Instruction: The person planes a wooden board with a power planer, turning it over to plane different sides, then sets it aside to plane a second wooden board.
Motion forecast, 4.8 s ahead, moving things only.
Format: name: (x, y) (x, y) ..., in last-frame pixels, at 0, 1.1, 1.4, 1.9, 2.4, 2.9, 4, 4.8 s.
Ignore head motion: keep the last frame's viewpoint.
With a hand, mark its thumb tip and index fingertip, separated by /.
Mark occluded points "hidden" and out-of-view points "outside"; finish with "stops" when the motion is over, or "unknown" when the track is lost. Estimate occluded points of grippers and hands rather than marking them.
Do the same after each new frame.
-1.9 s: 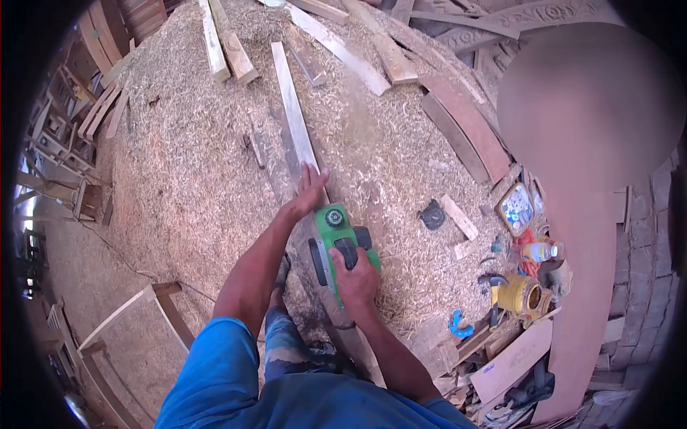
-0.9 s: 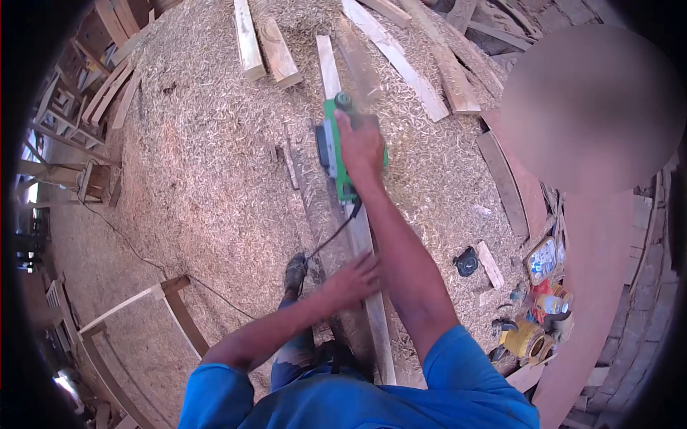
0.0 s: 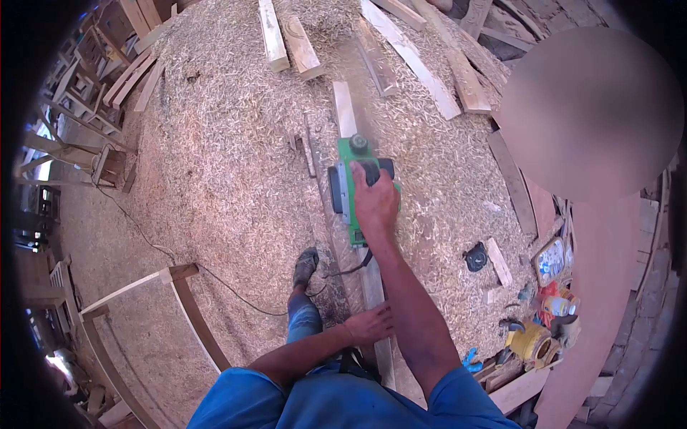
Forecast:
green electric power planer: (361, 184) (342, 84) (350, 135) outside outside outside (417, 410) (414, 401)
long smooth wooden board: (366, 249) (360, 191) (364, 222) (371, 281) (393, 337) (387, 297) (293, 287) (221, 407)
left hand: (385, 332)/(393, 327) (384, 333)/(388, 327) (386, 342)/(393, 325) (401, 375)/(369, 355) (415, 380)/(413, 363) (398, 338)/(446, 334) (301, 364)/(293, 351) outside
right hand: (352, 165)/(375, 177) (331, 46)/(351, 64) (349, 103)/(370, 113) outside outside outside (434, 406)/(435, 398) (431, 400)/(424, 399)

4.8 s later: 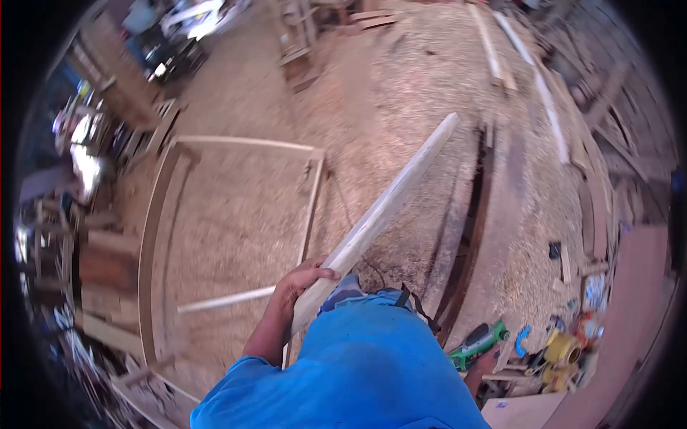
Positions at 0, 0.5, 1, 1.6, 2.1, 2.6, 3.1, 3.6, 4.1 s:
green electric power planer: (479, 344) hidden hidden (480, 344) (481, 344) (507, 323) (504, 329) (500, 336) (495, 342)
long smooth wooden board: (367, 228) (236, 266) (201, 309) hidden hidden hidden hidden hidden hidden
long pale rough-sawn wooden board: (486, 45) (486, 45) (486, 45) (486, 45) (486, 45) (486, 45) (485, 47) (503, 54) (527, 134)
left hand: (336, 277)/(342, 266) (246, 301)/(248, 293) (201, 312)/(195, 316) (414, 267)/(414, 254) (427, 217)/(420, 219) (501, 84)/(485, 76) (493, 73)/(486, 77) (519, 67)/(522, 75) (535, 221)/(529, 228)
right hand: (498, 341)/(484, 349) (499, 312)/(494, 327) (499, 309)/(498, 323) (498, 346)/(494, 347) (500, 350)/(498, 351) (520, 288)/(516, 290) (516, 290)/(513, 293) (521, 265)/(518, 271) (536, 263)/(532, 262)

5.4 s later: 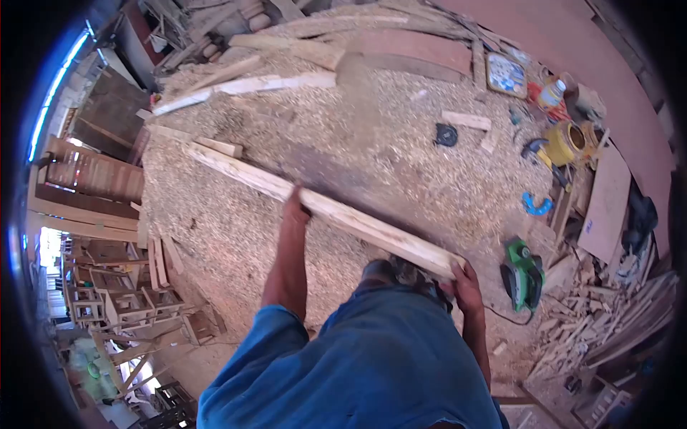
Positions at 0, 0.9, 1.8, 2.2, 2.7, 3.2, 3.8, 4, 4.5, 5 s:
long pale rough-sawn wooden board: (324, 208) (378, 216) (394, 214) (397, 219) (391, 217) (393, 217) (406, 205) (401, 203) (382, 206) (385, 207)
left hand: (299, 180)/(306, 184) (362, 201)/(371, 211) (410, 249)/(416, 216) (401, 248)/(415, 217) (399, 247)/(415, 216) (403, 245)/(415, 217) (428, 219)/(427, 207) (426, 219)/(428, 205) (419, 231)/(408, 207) (409, 209)/(386, 201)
right hand: (454, 262)/(451, 257) (489, 301)/(490, 300) (450, 257)/(438, 259) (438, 253)/(426, 255) (426, 245)/(419, 247) (435, 264)/(428, 264) (490, 291)/(489, 289) (515, 293)/(518, 290) (535, 282)/(534, 278) (531, 279)/(528, 281)

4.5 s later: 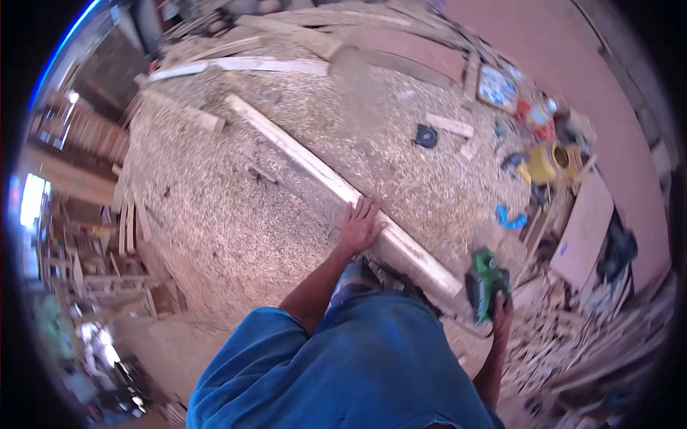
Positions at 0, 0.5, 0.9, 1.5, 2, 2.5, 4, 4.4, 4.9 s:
green electric power planer: (486, 283) (485, 285) (474, 298) (452, 283) (419, 251) (369, 207) (395, 224) (356, 190) (331, 173)
long pale rough-sawn wooden board: (350, 195) (369, 201) (391, 217) (377, 204) (365, 194) (363, 201) (337, 178) (324, 174) (344, 195)
left hand: (384, 225)/(376, 200) (377, 202)/(354, 190) (376, 199)/(351, 187) (376, 198)/(352, 185) (373, 192)/(344, 183) (317, 167)/(329, 177) (322, 166)/(291, 185) (303, 172)/(292, 186) (313, 170)/(288, 184)
right hand: (500, 294)/(500, 291) (496, 290)/(493, 292) (481, 314)/(486, 310) (459, 301)/(469, 290) (423, 264)/(435, 257) (357, 210)/(371, 210) (392, 230)/(403, 229) (342, 184)/(356, 183) (312, 158)/(326, 159)

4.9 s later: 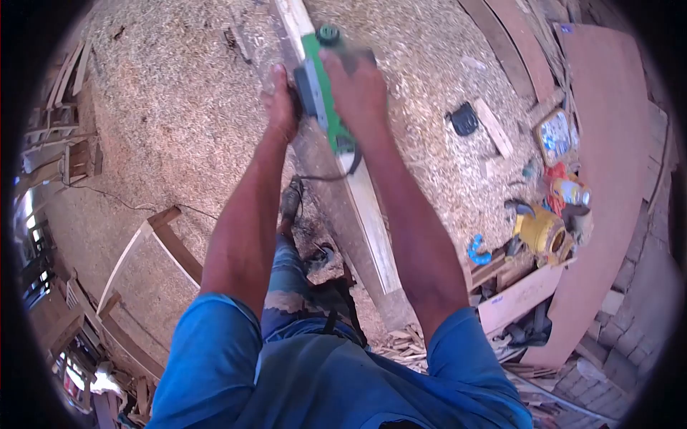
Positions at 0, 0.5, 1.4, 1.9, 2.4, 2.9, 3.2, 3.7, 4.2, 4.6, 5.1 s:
green electric power planer: (333, 88) (395, 267) (328, 50) outside (393, 239) (355, 95) (316, 25) outside (324, 106) (374, 235) (314, 69)
long pale rough-sawn wooden board: (338, 134) (338, 118) (318, 79) (318, 79) (329, 100) (321, 73) (309, 39) (302, 40) (330, 143) (341, 165) (325, 119)
left hand: (310, 72)/(264, 71) (325, 77)/(270, 72) (276, 72)/(273, 86) (274, 75)/(269, 85) (315, 76)/(294, 64) (290, 74)/(290, 71) (274, 76)/(286, 77) (344, 173)/(371, 126) (371, 271)/(388, 257) (383, 327)/(401, 311) (379, 243)/(379, 234)
right hand: (326, 58)/(341, 69) (396, 289)/(403, 288) (316, 28)/(336, 43) outside (390, 258)/(401, 252) (344, 92)/(362, 108) (301, 8)/(321, 25) outside (318, 88)/(340, 92) (371, 252)/(385, 251) (303, 51)/(327, 64)

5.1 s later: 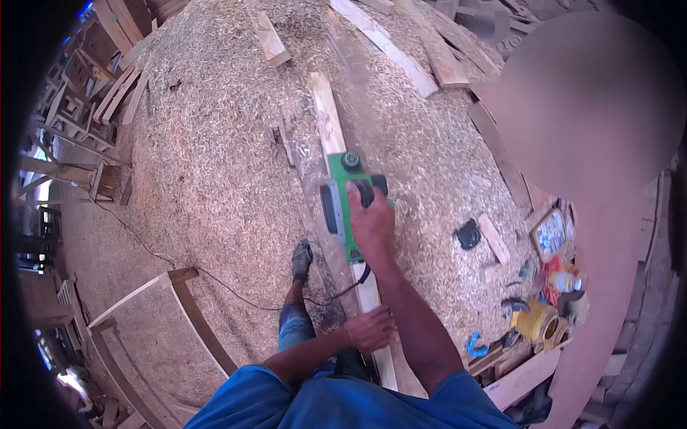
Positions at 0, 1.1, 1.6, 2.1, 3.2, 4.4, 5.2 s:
green electric power planer: (354, 202) (334, 158) (395, 364) (375, 265) (323, 87) (386, 325) (338, 126)
long pale rough-sawn wooden board: (354, 236) (344, 227) (360, 261) (359, 239) (340, 173) (359, 245) (345, 197)
left hand: (388, 340)/(388, 332) (343, 281)/(340, 268) (348, 204)/(329, 187) (323, 198)/(332, 192) (342, 218)/(332, 195) (339, 206)/(332, 193) (329, 207)/(317, 200)
right hand: (348, 187)/(364, 196) (338, 127)/(350, 137) (398, 379)/(405, 375) (370, 268)/(383, 270) (315, 54)/(329, 72) (383, 342)/(395, 340) (329, 107)/(343, 123)

